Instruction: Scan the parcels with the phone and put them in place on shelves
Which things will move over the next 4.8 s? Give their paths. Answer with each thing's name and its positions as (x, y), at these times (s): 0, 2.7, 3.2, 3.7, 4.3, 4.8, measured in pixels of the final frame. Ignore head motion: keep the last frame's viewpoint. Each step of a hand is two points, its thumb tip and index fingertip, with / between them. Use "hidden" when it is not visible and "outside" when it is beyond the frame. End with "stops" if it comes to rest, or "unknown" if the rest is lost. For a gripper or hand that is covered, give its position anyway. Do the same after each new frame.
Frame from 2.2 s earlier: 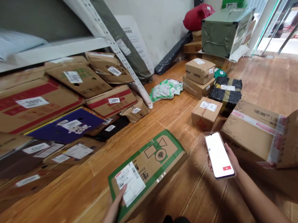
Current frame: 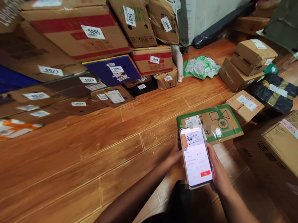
smartphone: (196, 156) hidden hidden outside (254, 219) (238, 211)
flat brown box with white shipping label: hidden hidden hidden outside outside (192, 222)

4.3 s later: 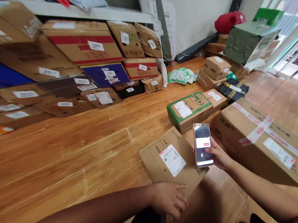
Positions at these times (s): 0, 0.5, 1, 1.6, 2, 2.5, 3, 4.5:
smartphone: (203, 145) (196, 146) (198, 145) (171, 149) (150, 148) (150, 147) (151, 145) (152, 144)
flat brown box with white shipping label: (172, 162) (167, 160) (156, 140) (146, 134) (141, 130) stops
left hand: (172, 214)/(170, 221) outside/(167, 217) (155, 184)/(160, 187) (158, 164)/(159, 151) (157, 164)/(158, 153) (157, 164)/(158, 153) (157, 163)/(158, 153) (158, 162)/(158, 151)
right hand: (204, 152)/(200, 138) (192, 147)/(194, 142) (194, 146)/(195, 140) (173, 140)/(169, 143) (154, 136)/(150, 140) (154, 135)/(151, 139) (147, 161)/(152, 140) (152, 157)/(154, 137)

